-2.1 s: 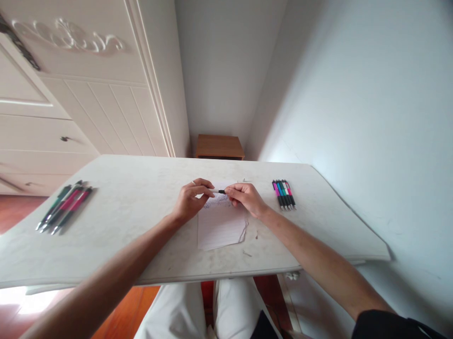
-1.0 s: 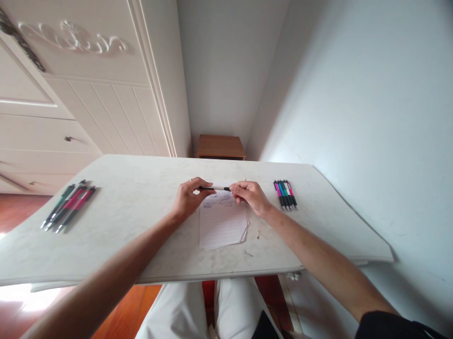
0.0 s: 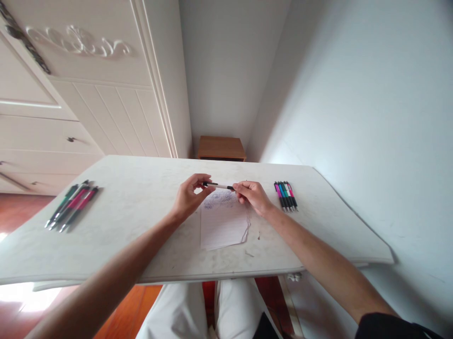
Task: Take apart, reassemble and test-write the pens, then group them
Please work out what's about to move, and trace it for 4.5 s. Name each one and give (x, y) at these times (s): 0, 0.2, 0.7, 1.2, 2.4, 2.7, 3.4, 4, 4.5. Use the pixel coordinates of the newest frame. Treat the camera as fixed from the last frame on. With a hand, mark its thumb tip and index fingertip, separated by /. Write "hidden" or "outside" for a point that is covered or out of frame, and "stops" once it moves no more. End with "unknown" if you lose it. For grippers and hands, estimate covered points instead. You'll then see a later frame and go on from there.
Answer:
left hand: (216, 188)/(211, 179) (213, 184)/(207, 175) (211, 183)/(209, 182) (212, 180)/(210, 182) (213, 184)/(212, 190) (215, 187)/(211, 177) (211, 181)/(213, 183) (215, 187)/(214, 186) (215, 185)/(214, 187)

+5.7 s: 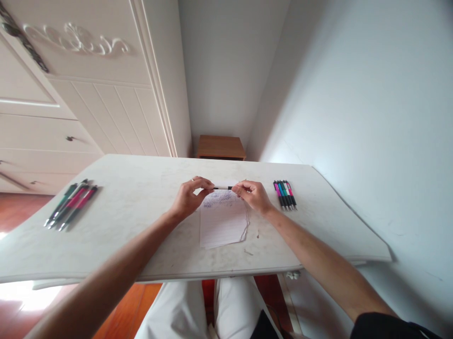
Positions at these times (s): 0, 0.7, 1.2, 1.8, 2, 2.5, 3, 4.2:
left hand: (215, 189)/(212, 192) (209, 182)/(209, 181) (215, 189)/(215, 187) (215, 187)/(214, 186) (214, 186)/(214, 186) (212, 184)/(211, 184) (211, 183)/(210, 183) (212, 188)/(211, 187)
right hand: (231, 187)/(234, 194) (248, 172)/(245, 175) (232, 192)/(232, 189) (250, 172)/(249, 170) (247, 180)/(243, 174) (244, 179)/(242, 178) (241, 181)/(240, 179) (236, 187)/(236, 186)

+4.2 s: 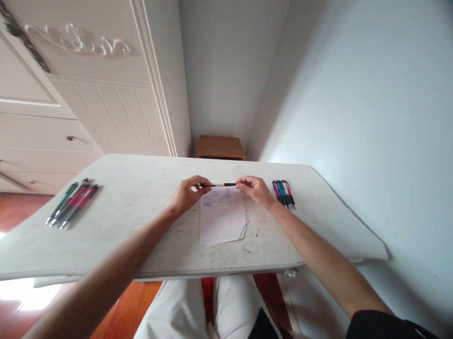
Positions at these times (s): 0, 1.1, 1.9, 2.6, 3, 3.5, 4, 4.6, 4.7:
left hand: (212, 187)/(211, 186) (210, 182)/(210, 179) (211, 183)/(211, 186) (209, 179)/(207, 189) (210, 183)/(208, 184) (209, 180)/(209, 192) (206, 182)/(211, 181) (203, 173)/(203, 172) (203, 172)/(203, 171)
right hand: (236, 186)/(235, 185) (239, 181)/(239, 183) stops

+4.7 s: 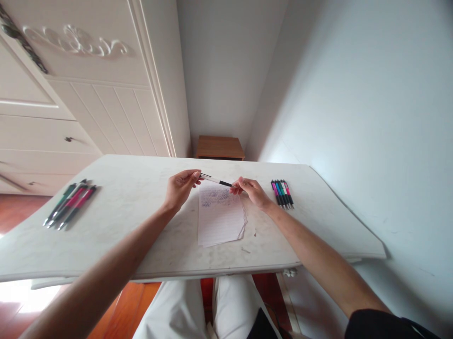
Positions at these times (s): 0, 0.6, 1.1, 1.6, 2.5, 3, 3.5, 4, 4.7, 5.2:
white pen with black grip: (216, 181) (222, 200) (226, 200) (231, 191) stops
left hand: (201, 172)/(201, 172) (212, 183)/(211, 190) (211, 180)/(215, 186) (212, 181)/(214, 187) (214, 184)/(215, 190) stops
right hand: (238, 178)/(232, 190) (223, 209)/(216, 187) (226, 207)/(220, 175) (227, 196)/(231, 170) (228, 195)/(232, 172) (227, 194)/(232, 170) (226, 197)/(231, 171) (228, 193)/(235, 171) (225, 198)/(232, 170) (228, 197)/(231, 173)

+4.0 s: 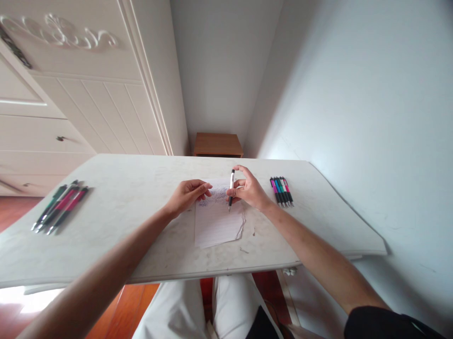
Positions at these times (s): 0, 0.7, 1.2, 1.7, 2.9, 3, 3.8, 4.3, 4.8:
white pen with black grip: (231, 189) (229, 190) (229, 192) (227, 195) (229, 194) (229, 194) (230, 191) (230, 190) (235, 181)
right hand: (225, 192)/(233, 169) (223, 197)/(230, 168) (225, 197)/(229, 172) (223, 200)/(224, 173) (224, 199)/(227, 174) (224, 200)/(226, 174) (226, 195)/(230, 169) (226, 193)/(230, 168) (231, 183)/(238, 162)

